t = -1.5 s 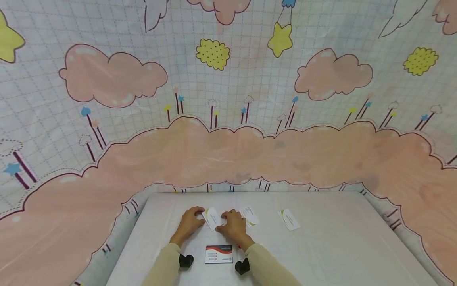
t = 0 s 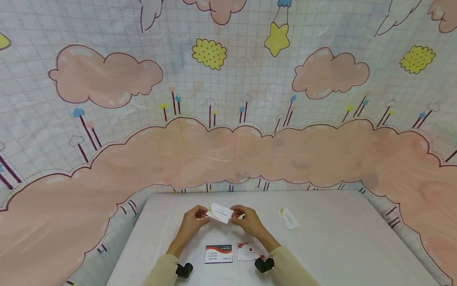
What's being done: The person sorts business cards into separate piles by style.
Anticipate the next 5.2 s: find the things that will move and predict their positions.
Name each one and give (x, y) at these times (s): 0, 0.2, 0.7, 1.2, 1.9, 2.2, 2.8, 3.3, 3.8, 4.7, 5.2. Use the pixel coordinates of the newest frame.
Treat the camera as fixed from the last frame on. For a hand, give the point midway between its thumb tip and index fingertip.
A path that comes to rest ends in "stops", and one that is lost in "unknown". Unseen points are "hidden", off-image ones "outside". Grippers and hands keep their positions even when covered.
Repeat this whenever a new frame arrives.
white business card with yellow-green swoosh: (220, 213) (222, 213) (226, 212) (227, 212) (236, 213) (240, 218) (239, 226) (235, 230) stops
left hand: (205, 215) (207, 213) (212, 213) (212, 213) (221, 214) (225, 217) (224, 225) (220, 230) (219, 230) (217, 228) (220, 218)
right hand: (225, 215) (227, 214) (229, 214) (232, 214) (239, 217) (244, 221) (243, 227) (238, 232) (237, 230) (240, 230) (252, 222)

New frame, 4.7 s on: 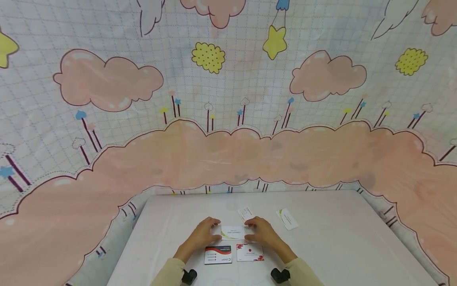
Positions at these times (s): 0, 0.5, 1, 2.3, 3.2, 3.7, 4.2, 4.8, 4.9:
left hand: (217, 229) (220, 219) (225, 209) (234, 211) (232, 214) (233, 216) (235, 213) stops
right hand: (240, 231) (251, 223) (253, 218) (248, 220) (248, 222) (249, 223) (251, 221) (254, 217) (254, 217)

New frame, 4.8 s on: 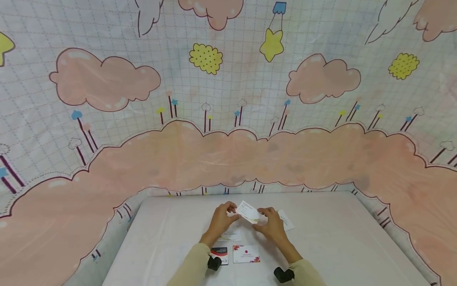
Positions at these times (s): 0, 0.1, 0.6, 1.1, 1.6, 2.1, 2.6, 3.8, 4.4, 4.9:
white business card with text lines and yellow corner: (248, 212) (247, 212) (248, 215) (248, 219) (241, 225) (237, 227) (230, 226) (229, 233) stops
left hand: (234, 212) (234, 212) (232, 211) (232, 214) (226, 224) (220, 227) (216, 227) (215, 234) (214, 231) (219, 221)
right hand: (250, 218) (250, 218) (251, 220) (251, 222) (246, 227) (241, 227) (236, 227) (234, 233) (234, 232) (239, 224)

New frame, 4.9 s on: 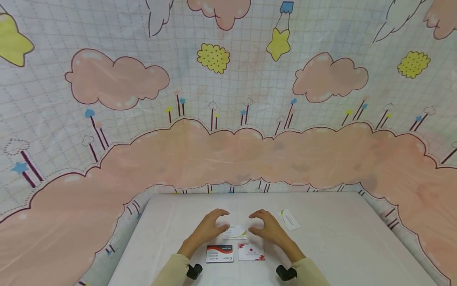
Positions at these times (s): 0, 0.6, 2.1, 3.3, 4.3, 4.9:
left hand: (224, 220) (237, 214) (261, 212) (270, 217) (268, 223) (271, 224)
right hand: (244, 223) (256, 219) (288, 221) (289, 225) (288, 227) (286, 229)

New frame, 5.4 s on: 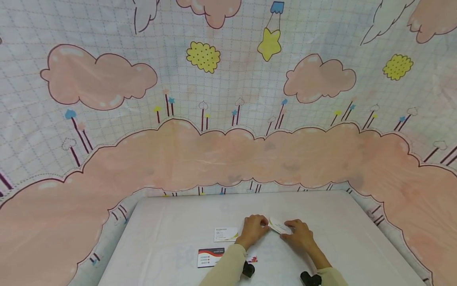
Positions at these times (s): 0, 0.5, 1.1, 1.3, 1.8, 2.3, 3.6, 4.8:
white business card with yellow-green swoosh: (279, 226) (279, 225) (272, 223) (270, 224) (264, 225) (257, 225) (232, 225) (224, 229)
left hand: (264, 226) (263, 225) (258, 220) (255, 221) (249, 222) (242, 224) (217, 224) (210, 230)
right hand: (278, 229) (278, 229) (271, 226) (269, 227) (263, 227) (259, 227) (236, 225) (228, 230)

